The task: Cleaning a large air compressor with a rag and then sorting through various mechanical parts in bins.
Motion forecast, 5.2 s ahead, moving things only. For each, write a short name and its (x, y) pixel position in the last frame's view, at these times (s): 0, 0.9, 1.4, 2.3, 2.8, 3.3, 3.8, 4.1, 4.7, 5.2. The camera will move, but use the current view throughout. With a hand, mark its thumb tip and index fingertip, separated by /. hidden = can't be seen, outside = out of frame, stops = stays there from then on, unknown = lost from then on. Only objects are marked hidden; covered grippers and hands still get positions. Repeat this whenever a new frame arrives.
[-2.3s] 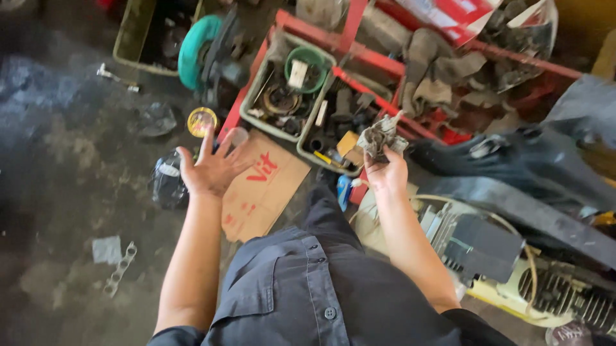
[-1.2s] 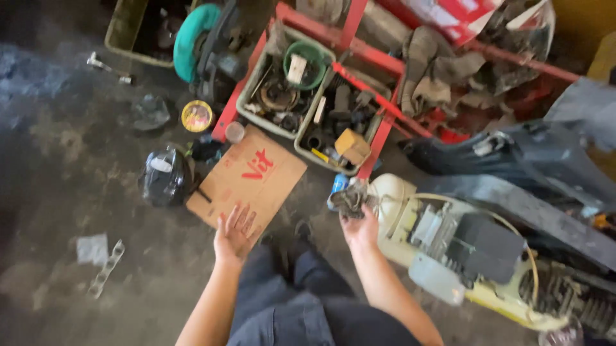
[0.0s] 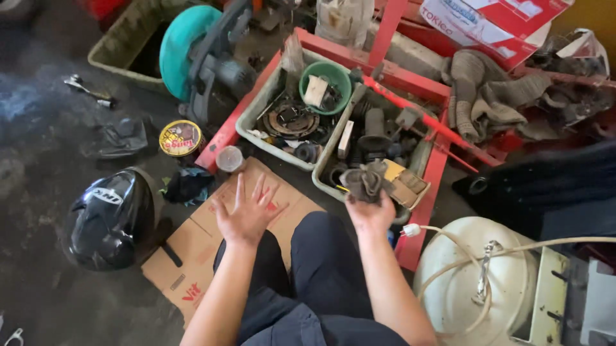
dirty gray rag: (365, 182) (354, 161) (367, 154) (363, 154) (363, 143) (337, 149) (357, 116) (356, 121) (338, 151) (356, 125)
left hand: (210, 196)/(242, 170) (262, 133)/(255, 123) (266, 130)/(251, 119) (270, 128)/(258, 118) (268, 112)/(256, 100) (291, 125)/(284, 109) stops
right hand: (384, 187)/(375, 175) (364, 161)/(362, 156) (357, 159)/(369, 152) (354, 159)/(366, 155) (359, 145)/(369, 141) (333, 162)/(334, 149) (360, 125)/(358, 113) (359, 133)/(356, 120) (333, 159)/(337, 153) (353, 133)/(354, 127)

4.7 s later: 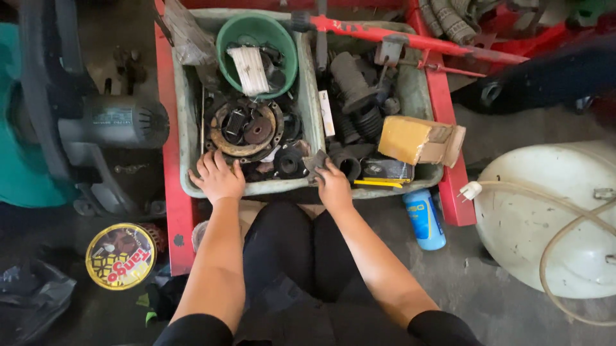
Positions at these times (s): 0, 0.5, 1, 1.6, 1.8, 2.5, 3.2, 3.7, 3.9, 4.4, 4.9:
dirty gray rag: (316, 165) (313, 118) (307, 78) (315, 168) (315, 165) (306, 83) (313, 104) (313, 175) (314, 169) (308, 109) (305, 94)
right hand: (316, 178)/(317, 168) (315, 129)/(312, 122) (309, 85)/(309, 78) (321, 177)/(319, 170) (320, 172)/(316, 165) (310, 89)/(306, 82) (313, 112)/(312, 107) (321, 183)/(318, 177) (321, 178)/(318, 171) (313, 114)/(310, 109) (310, 96)/(308, 92)

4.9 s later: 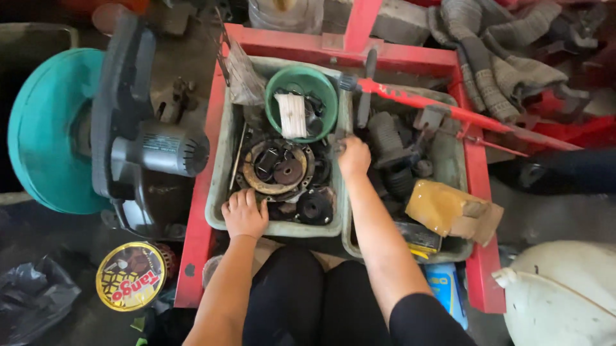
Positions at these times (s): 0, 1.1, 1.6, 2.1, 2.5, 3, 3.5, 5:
dirty gray rag: (339, 146) (340, 136) (342, 201) (340, 189) (343, 136) (342, 218) (345, 166) (339, 205)
left hand: (264, 200)/(251, 189) (265, 202)/(252, 191) (266, 202)/(252, 192) (269, 205)/(256, 194) (269, 204)/(256, 193) (268, 203)/(257, 193) stops
right hand: (343, 149)/(342, 145) (344, 143)/(341, 137) (342, 205)/(342, 200) (344, 195)/(342, 189) (346, 141)/(345, 136) (346, 223)/(345, 217) (346, 170)/(345, 165) (345, 210)/(343, 202)

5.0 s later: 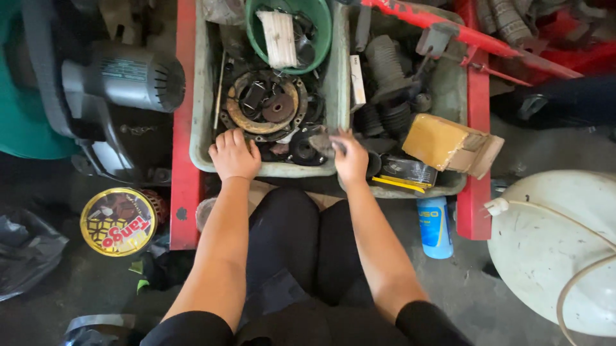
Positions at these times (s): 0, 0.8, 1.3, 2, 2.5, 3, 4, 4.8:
dirty gray rag: (326, 143) (283, 161) (309, 166) (336, 177) (377, 190) (350, 174) (347, 95) (349, 165)
right hand: (333, 148)/(330, 140) (281, 175)/(275, 170) (316, 180)/(307, 176) (349, 189)/(340, 186) (381, 203)/(375, 198) (353, 186)/(342, 175) (350, 106)/(343, 89) (347, 179)/(340, 164)

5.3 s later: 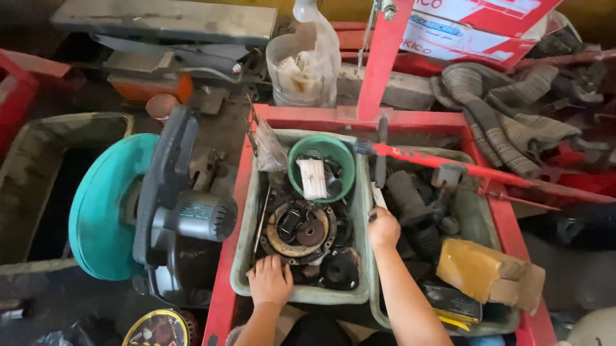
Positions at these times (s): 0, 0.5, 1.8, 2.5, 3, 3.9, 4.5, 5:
dirty gray rag: (372, 215) (377, 254) (376, 203) (378, 260) (385, 286) (379, 183) (381, 249) (384, 275)
left hand: (287, 266)/(277, 260) (290, 265)/(280, 260) (299, 263)/(289, 253) (295, 264)/(283, 259) (295, 261)/(284, 256) (302, 266)/(292, 258) (299, 259)/(288, 254) (296, 249)/(284, 244)
right hand: (374, 220)/(371, 213) (380, 268)/(374, 257) (377, 216)/(371, 205) (379, 270)/(373, 260) (388, 305)/(374, 293) (375, 191)/(371, 186) (383, 261)/(374, 251) (384, 290)/(373, 279)

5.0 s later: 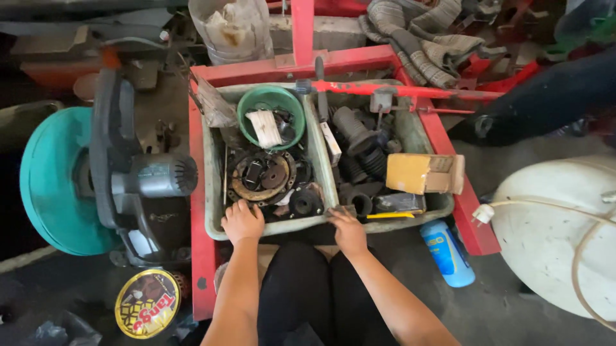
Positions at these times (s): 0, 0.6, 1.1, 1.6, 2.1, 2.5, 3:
dirty gray rag: (338, 212) (317, 139) (318, 133) (334, 192) (345, 215) (337, 201) (323, 150)
right hand: (339, 225)/(328, 218) (320, 145)/(314, 142) (322, 140)/(311, 134) (337, 199)/(329, 193) (345, 223)/(343, 207) (342, 211)/(333, 206) (326, 154)/(321, 152)

